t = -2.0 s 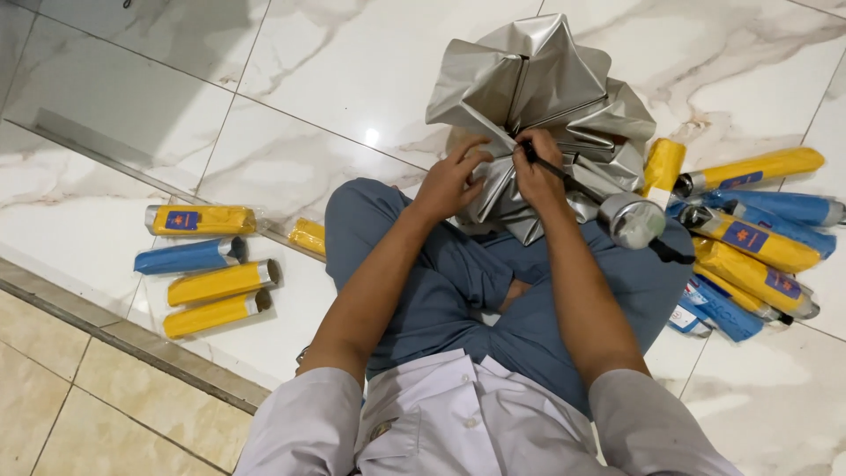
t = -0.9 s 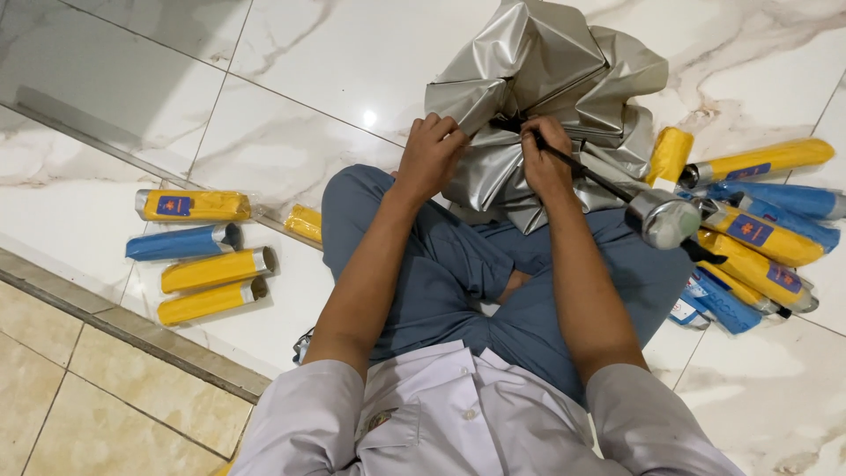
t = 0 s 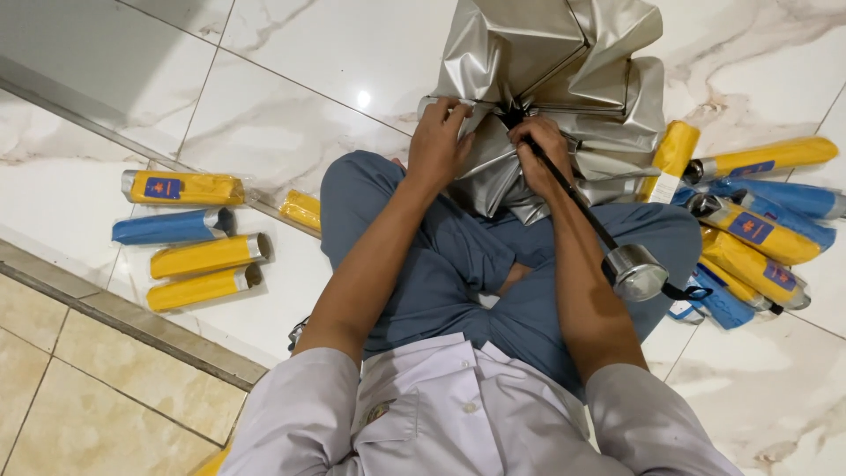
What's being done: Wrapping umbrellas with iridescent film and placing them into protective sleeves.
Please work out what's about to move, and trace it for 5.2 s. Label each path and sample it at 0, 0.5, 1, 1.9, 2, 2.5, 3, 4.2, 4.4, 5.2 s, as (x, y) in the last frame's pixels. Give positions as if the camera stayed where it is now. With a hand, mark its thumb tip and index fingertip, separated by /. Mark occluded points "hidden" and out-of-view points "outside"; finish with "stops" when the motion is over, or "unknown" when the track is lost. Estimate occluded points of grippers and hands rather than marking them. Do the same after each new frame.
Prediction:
silver and yellow folding umbrella: (545, 95) (545, 95) (546, 96) (546, 102) (547, 101) (551, 105) (553, 106) (563, 109) (568, 101) (581, 81)
left hand: (469, 134)/(468, 116) (467, 127)/(472, 95) (463, 127)/(482, 99) (466, 128)/(489, 100) (475, 140)/(493, 105) (487, 151)/(509, 123) (489, 159)/(508, 121) (491, 178)/(509, 149) (497, 172)/(508, 149) (487, 123)/(481, 119)
right hand: (520, 142)/(513, 143) (522, 145)/(516, 120) (517, 142)/(512, 121) (508, 135)/(503, 120) (510, 133)/(508, 116) (516, 131)/(526, 107) (506, 125)/(531, 111) (546, 125)/(548, 122) (571, 117)/(573, 114) (623, 116)/(623, 117)

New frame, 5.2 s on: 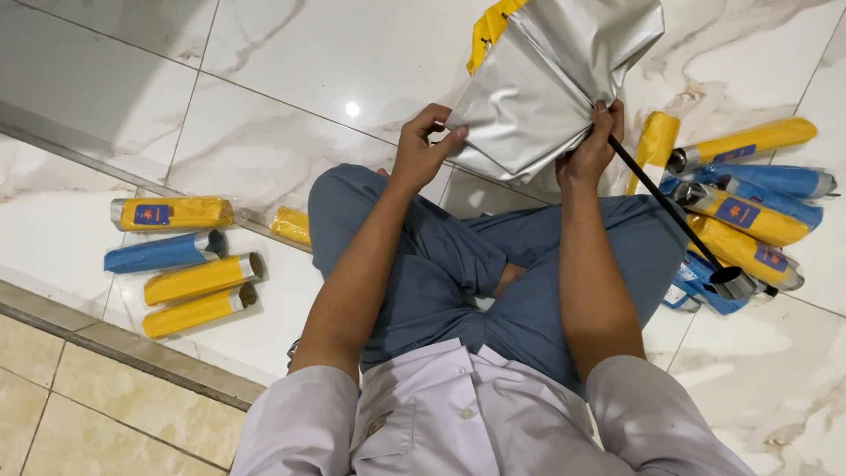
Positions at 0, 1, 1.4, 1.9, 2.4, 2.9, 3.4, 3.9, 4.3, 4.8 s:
silver and yellow folding umbrella: (555, 82) (510, 114) (504, 117) (500, 119) (500, 117) (498, 116) (493, 127) (498, 119) stops
left hand: (467, 129)/(460, 126) (451, 114)/(438, 76) (442, 112)/(438, 81) (444, 111)/(438, 89) (456, 136)/(434, 85) (442, 119)/(433, 92) (444, 121)/(437, 96) (458, 138)/(440, 88) (446, 126)/(435, 91) (435, 121)/(427, 96)
right hand: (600, 114)/(600, 114) (564, 122)/(554, 106) (564, 124)/(553, 116) (554, 114)/(535, 111) (553, 117)/(537, 114) (550, 116)/(535, 111) (552, 112)/(537, 107) (554, 119)/(540, 114) stops

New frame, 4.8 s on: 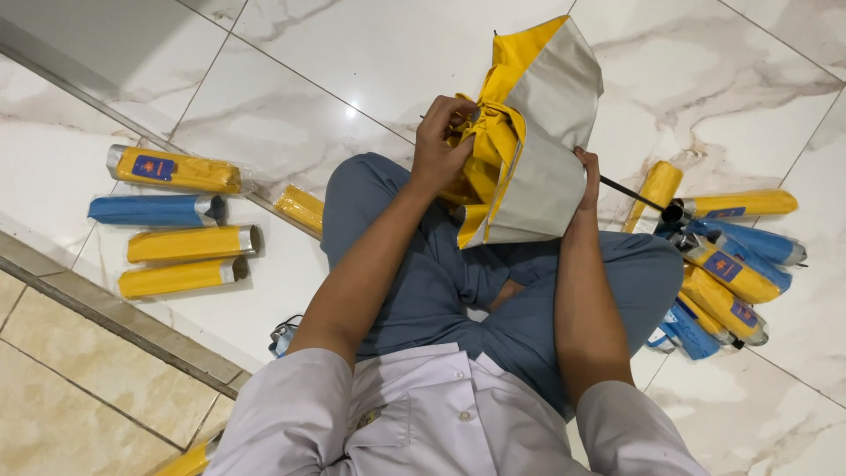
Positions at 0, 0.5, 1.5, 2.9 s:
silver and yellow folding umbrella: (526, 138) (535, 136) (532, 136) (548, 136)
left hand: (475, 130)/(476, 104) (481, 131)/(477, 114) (485, 139)/(500, 132) (477, 135)/(482, 120)
right hand: (576, 152)/(564, 148) (575, 154)/(564, 150) (568, 161)/(560, 157) (594, 154)/(587, 156)

